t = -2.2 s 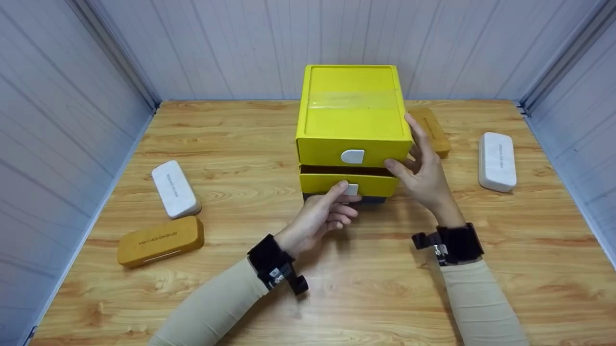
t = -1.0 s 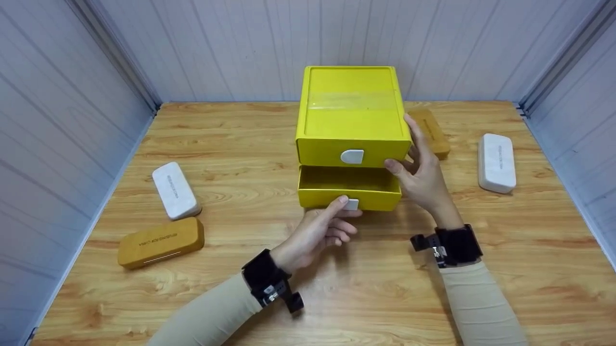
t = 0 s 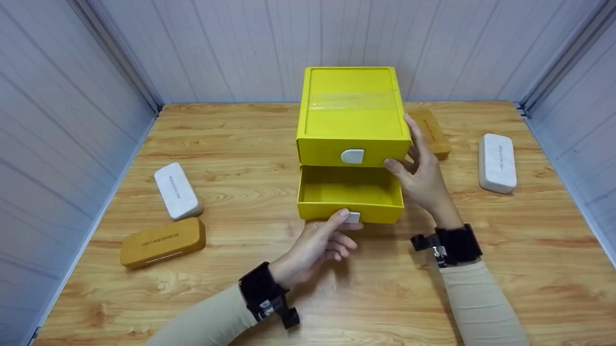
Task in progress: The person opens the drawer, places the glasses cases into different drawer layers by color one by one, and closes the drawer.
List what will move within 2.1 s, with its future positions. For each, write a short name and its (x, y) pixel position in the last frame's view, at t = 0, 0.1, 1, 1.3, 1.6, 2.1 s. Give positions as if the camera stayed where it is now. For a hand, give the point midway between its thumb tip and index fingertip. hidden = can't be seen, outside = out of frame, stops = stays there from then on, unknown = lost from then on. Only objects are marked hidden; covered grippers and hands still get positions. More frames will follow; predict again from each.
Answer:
left hand: (350, 218) (351, 220) (352, 231) (351, 233) (351, 234) (331, 265)

